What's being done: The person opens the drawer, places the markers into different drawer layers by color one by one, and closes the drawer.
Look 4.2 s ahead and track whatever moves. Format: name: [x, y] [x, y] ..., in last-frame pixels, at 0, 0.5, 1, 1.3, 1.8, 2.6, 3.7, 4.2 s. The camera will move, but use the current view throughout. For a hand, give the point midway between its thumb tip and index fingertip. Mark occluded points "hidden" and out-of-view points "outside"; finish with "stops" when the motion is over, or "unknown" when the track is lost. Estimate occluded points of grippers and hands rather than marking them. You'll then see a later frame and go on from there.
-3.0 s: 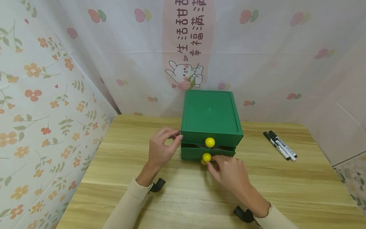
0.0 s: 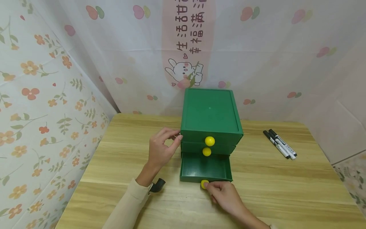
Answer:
right hand: [209, 191] [207, 201] [206, 207] [209, 206] [242, 165] [280, 145] [280, 150] [277, 150]

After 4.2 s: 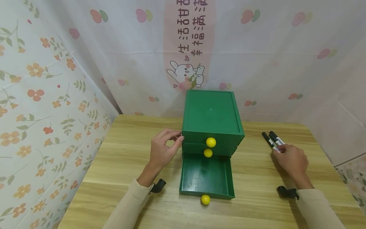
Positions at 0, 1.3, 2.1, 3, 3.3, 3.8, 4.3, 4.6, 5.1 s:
slim black-capped marker: [274, 145] [258, 163] [230, 167] [208, 169] [205, 169] [200, 177] [198, 180] stops
right hand: [279, 151] [267, 170] [239, 171] [215, 172] [214, 173] [210, 181] [208, 185] [210, 183] [228, 174]

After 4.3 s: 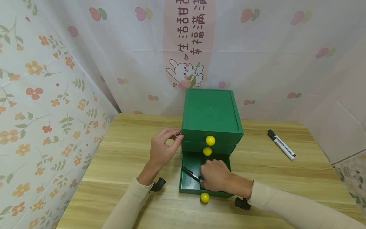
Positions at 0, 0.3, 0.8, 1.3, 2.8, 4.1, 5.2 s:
thick white marker with black cap: [281, 146] [281, 146] [281, 146] [281, 146] [275, 146] [257, 160] [230, 165]
right hand: [207, 183] [209, 181] [228, 172] [262, 152] [279, 150] [266, 165] [239, 169]

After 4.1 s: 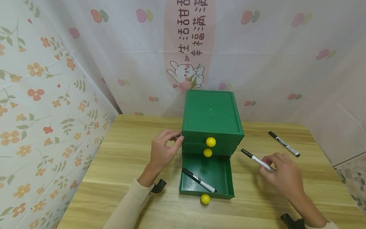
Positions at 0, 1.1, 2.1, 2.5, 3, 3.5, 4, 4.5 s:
thick white marker with black cap: [258, 161] [231, 166] [209, 168] [204, 170] [203, 172] [201, 175] [202, 178] [202, 178]
right hand: [267, 167] [240, 170] [214, 171] [211, 174] [211, 176] [210, 178] [214, 172] [245, 159]

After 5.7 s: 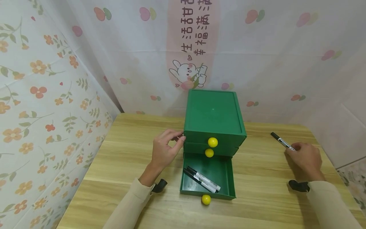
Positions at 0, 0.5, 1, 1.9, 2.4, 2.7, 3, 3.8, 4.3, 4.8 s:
slim black-and-white marker: [286, 144] [285, 144] [276, 146] [265, 156] [258, 165] [250, 167] [235, 166] [210, 168] [206, 171] [205, 173]
right hand: [294, 150] [290, 150] [281, 151] [274, 162] [268, 170] [261, 172] [245, 170] [219, 171] [216, 175] [215, 176]

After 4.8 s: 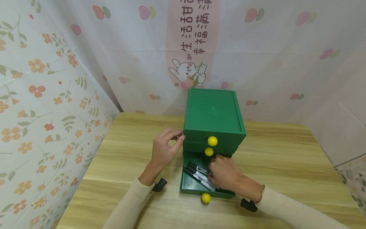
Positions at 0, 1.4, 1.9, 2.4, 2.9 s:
green bottom drawer with yellow knob: [208, 177] [208, 177] [208, 178] [207, 172] [207, 165]
left hand: [185, 134] [187, 137] [185, 145] stops
right hand: [214, 175] [212, 210] [211, 207] [211, 196] [211, 182]

